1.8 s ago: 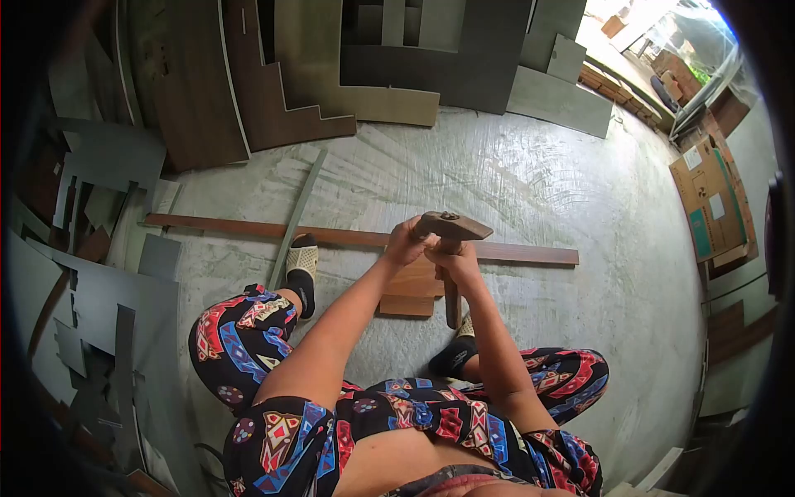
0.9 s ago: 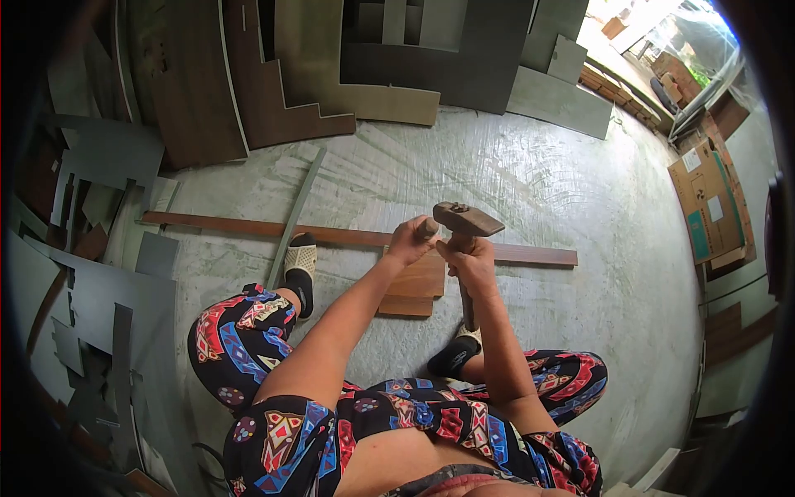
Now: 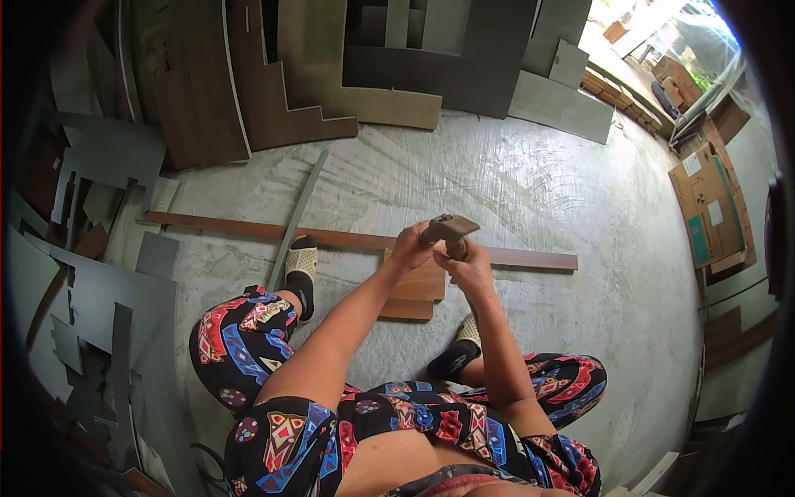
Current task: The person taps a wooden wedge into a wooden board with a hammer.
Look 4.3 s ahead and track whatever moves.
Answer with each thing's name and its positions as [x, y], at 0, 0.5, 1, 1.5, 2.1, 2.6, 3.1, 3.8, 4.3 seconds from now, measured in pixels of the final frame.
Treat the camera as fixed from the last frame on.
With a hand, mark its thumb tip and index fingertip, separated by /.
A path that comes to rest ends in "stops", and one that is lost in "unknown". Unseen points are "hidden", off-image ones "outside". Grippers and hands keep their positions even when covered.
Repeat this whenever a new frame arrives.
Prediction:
wooden-handled hammer: [453, 239] [453, 239] [448, 242] [450, 242] [462, 262] [453, 274] [473, 261] [460, 238] [462, 239]
wooden-handled chisel (wedge): [426, 237] [427, 238] [422, 240] [422, 241] [435, 255] [429, 268] [439, 257] [422, 235] [423, 237]
left hand: [444, 243]/[441, 232] [443, 245]/[442, 229] [438, 248]/[438, 238] [440, 251]/[441, 237] [444, 265]/[447, 258] [442, 279]/[442, 265] [448, 263]/[444, 253] [440, 245]/[438, 233] [441, 246]/[437, 236]
right hand: [437, 252]/[446, 250] [436, 253]/[444, 252] [434, 260]/[441, 256] [434, 263]/[441, 260] [442, 282]/[450, 283] [438, 293]/[446, 295] [455, 279]/[460, 276] [441, 253]/[447, 247] [443, 256]/[449, 252]

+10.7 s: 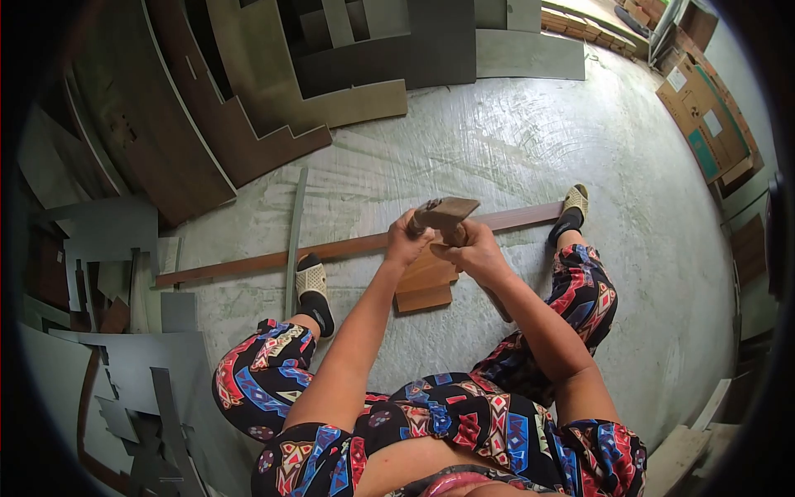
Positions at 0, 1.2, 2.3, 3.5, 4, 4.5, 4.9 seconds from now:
wooden-handled hammer: [450, 225] [445, 232] [447, 232] [585, 222] [587, 228] [570, 226] [569, 228]
wooden-handled chisel (wedge): [415, 229] [415, 231] [414, 233] [399, 222] [404, 217] [396, 219] [394, 219]
left hand: [433, 234]/[426, 222] [434, 234]/[426, 221] [432, 237]/[425, 229] [420, 220]/[409, 220] [421, 225]/[413, 214] [415, 216]/[401, 210] [406, 214]/[390, 201]
right hand: [433, 245]/[445, 242] [433, 255]/[440, 247] [432, 253]/[440, 248] [582, 224]/[570, 230] [584, 227]/[573, 234] [563, 229]/[554, 237] [562, 230]/[554, 238]

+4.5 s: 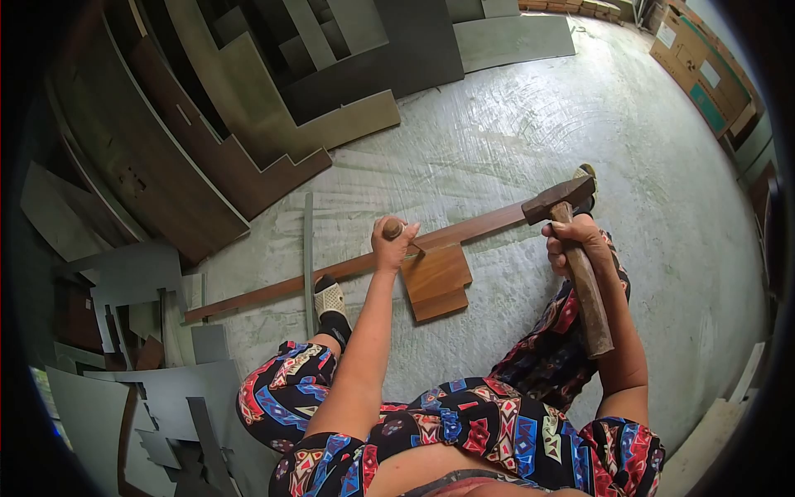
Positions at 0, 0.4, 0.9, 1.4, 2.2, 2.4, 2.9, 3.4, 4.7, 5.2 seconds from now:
wooden-handled hammer: [564, 217] [563, 219] [563, 219] [561, 221] [559, 222] [558, 222] [511, 217] [432, 232] [441, 231] [434, 237]
wooden-handled chisel (wedge): [396, 232] [395, 233] [391, 233] [400, 232] [405, 235] [405, 235] [408, 232] [414, 231] stops
left hand: [414, 227]/[400, 223] [405, 226]/[388, 216] [393, 232]/[384, 214] [410, 232]/[401, 218] [412, 240]/[409, 223] [411, 240]/[409, 225] [420, 242]/[416, 230] [426, 234]/[420, 222] [429, 240]/[422, 222] [434, 240]/[421, 231]
right hand: [557, 223]/[549, 231] [555, 223]/[549, 232] [556, 226]/[548, 231] [553, 230]/[545, 235] [551, 233]/[549, 237] [550, 235]/[549, 238] [487, 241]/[493, 229] [424, 248]/[433, 241] [426, 252]/[434, 244] [424, 258]/[433, 253]

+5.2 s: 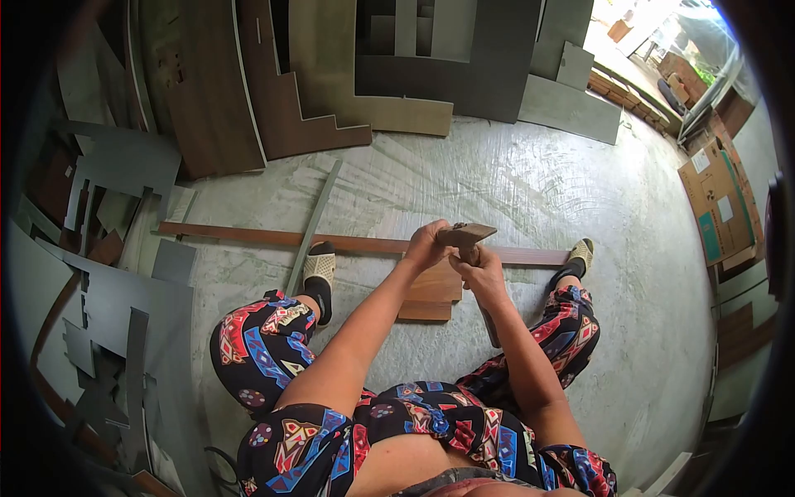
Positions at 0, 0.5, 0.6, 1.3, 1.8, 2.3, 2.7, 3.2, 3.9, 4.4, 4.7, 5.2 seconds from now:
wooden-handled hammer: [467, 245] [477, 239] [481, 241] [491, 245] [485, 243] [467, 243] [468, 241] [489, 244] [477, 240] [467, 242] [467, 242] [450, 247]
wooden-handled chisel (wedge): [442, 237] [441, 236] [442, 236] [428, 231] [438, 232] [439, 235] [440, 235] [412, 228] [428, 228] [432, 232] stops
left hand: [455, 249]/[448, 236] [454, 245]/[447, 234] [453, 244]/[446, 234] [441, 233]/[436, 227] [449, 242]/[445, 235] [453, 245]/[454, 232] [456, 245]/[454, 235] [425, 225]/[422, 219] [440, 238]/[436, 232] [445, 242]/[443, 232] stops
right hand: [452, 259]/[458, 258] [460, 249]/[467, 251] [460, 249]/[468, 251] [475, 253]/[480, 259] [470, 251]/[475, 253] [451, 254]/[461, 251] [452, 252]/[460, 247] [474, 251]/[477, 256] [461, 249]/[466, 249] [446, 253]/[456, 249] [448, 254]/[456, 247] [440, 260]/[451, 251]

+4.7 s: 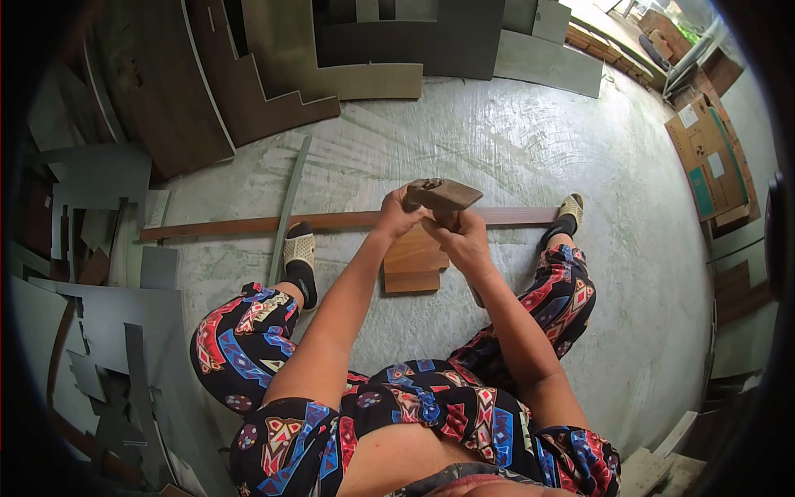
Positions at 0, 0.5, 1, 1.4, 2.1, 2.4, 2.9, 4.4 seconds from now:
wooden-handled hammer: [445, 209] [428, 216] [430, 213] [436, 215] [448, 212] [448, 215] [450, 216] [444, 205]
left hand: [429, 213]/[425, 199] [426, 215]/[424, 203] [426, 213]/[421, 203] [432, 211]/[425, 202] [432, 215]/[427, 204] [430, 214]/[428, 202] [427, 210]/[422, 203] [414, 207]/[408, 200]
right hand: [424, 225]/[433, 215] [418, 231]/[429, 219] [418, 230]/[427, 218] [423, 230]/[433, 222] [430, 227]/[438, 221] [430, 231]/[439, 222] [432, 233]/[440, 230] [424, 218]/[435, 222]

